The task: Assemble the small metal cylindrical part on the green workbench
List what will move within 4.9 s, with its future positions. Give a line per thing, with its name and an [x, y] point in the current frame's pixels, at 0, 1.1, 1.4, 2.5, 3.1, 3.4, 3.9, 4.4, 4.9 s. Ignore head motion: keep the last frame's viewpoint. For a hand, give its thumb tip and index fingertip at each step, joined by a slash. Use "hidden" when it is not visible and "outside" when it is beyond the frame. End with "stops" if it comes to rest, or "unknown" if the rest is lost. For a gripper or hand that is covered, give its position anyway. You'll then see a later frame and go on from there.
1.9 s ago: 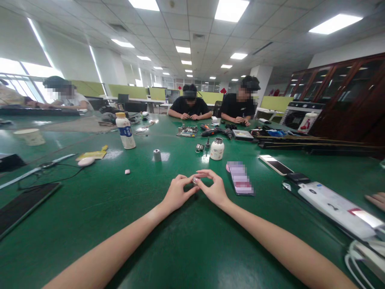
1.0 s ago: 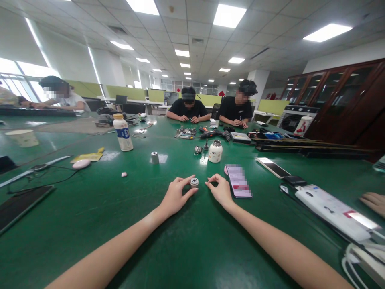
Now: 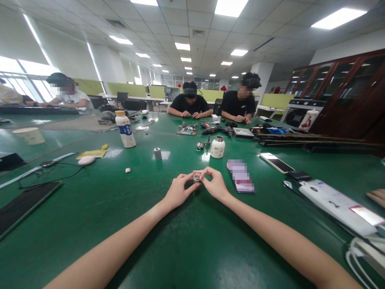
left hand: [199, 184]/[199, 174] [199, 185]/[200, 174] [199, 185]/[199, 174] [197, 179]/[197, 169] [184, 172]/[184, 171] [188, 169]/[190, 167] [197, 174]/[200, 173] [198, 176]/[202, 174] [201, 176]/[199, 178]
right hand: [198, 174]/[201, 179] [207, 175]/[209, 177] [202, 173]/[205, 178] [205, 179]/[201, 170] [193, 185]/[195, 178] stops

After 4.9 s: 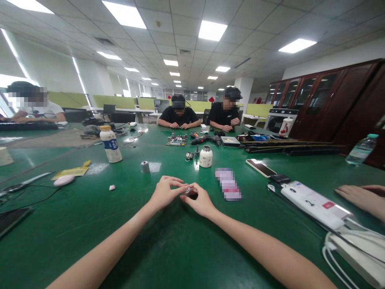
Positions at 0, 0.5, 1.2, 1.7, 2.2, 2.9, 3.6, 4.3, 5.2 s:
left hand: [189, 187]/[187, 189] [166, 182]/[165, 182] [186, 187]/[190, 186] [186, 183]/[189, 177] [186, 183]/[186, 179] [185, 183]/[184, 178] [186, 184]/[186, 181] [189, 187]/[189, 180] [185, 183]/[183, 180]

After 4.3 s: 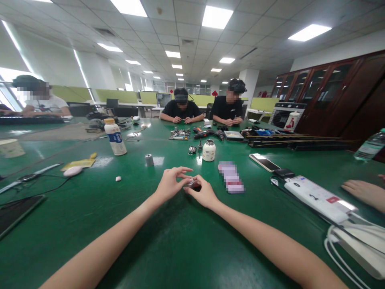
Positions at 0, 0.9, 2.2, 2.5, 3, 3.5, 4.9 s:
left hand: [192, 180]/[192, 172] [189, 176]/[187, 172] [163, 174]/[163, 172] [186, 176]/[184, 174] [192, 179]/[191, 173] [193, 180]/[192, 169] [190, 176]/[186, 170]

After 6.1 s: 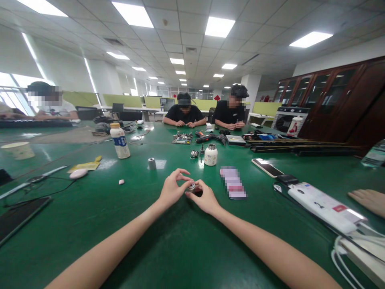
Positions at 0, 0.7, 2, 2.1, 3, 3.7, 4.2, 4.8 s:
left hand: [193, 181]/[189, 175] [191, 179]/[188, 172] [194, 179]/[191, 172] [195, 180]/[192, 172] [179, 169]/[174, 168] [193, 179]/[189, 175] [194, 181]/[191, 176] [193, 178]/[190, 174]

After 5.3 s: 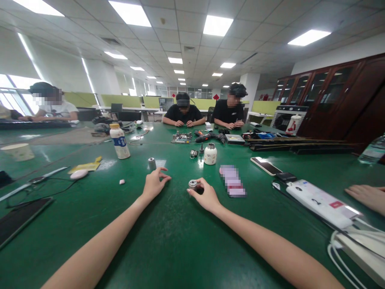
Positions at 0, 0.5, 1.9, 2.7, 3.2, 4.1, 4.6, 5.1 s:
left hand: [171, 177]/[168, 172] [193, 181]/[191, 174] [164, 174]/[162, 172] [193, 179]/[191, 172] [171, 172]/[165, 168] [193, 180]/[191, 174] [195, 180]/[192, 172] [163, 174]/[160, 172]

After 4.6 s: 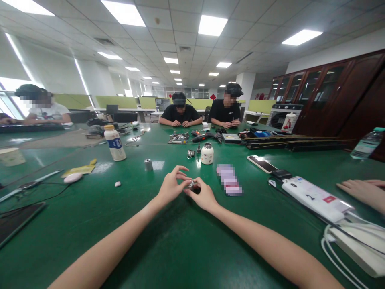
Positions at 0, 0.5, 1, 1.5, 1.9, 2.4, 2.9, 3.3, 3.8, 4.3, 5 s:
left hand: [191, 179]/[188, 172] [159, 175]/[156, 173] [189, 181]/[186, 177] [191, 181]/[187, 175] [190, 181]/[189, 176] [190, 181]/[187, 174] [160, 176]/[156, 174] [173, 175]/[169, 173] [187, 182]/[182, 175] [189, 182]/[186, 176] [192, 192]/[190, 187]
right hand: [185, 191]/[189, 186] [185, 191]/[190, 185] [186, 191]/[190, 186] [195, 184]/[202, 167] [185, 192]/[192, 172] [188, 190]/[189, 179] [187, 190]/[190, 184] [187, 191]/[191, 187] [188, 192]/[191, 187] [189, 192]/[191, 185] [188, 182]/[189, 179]

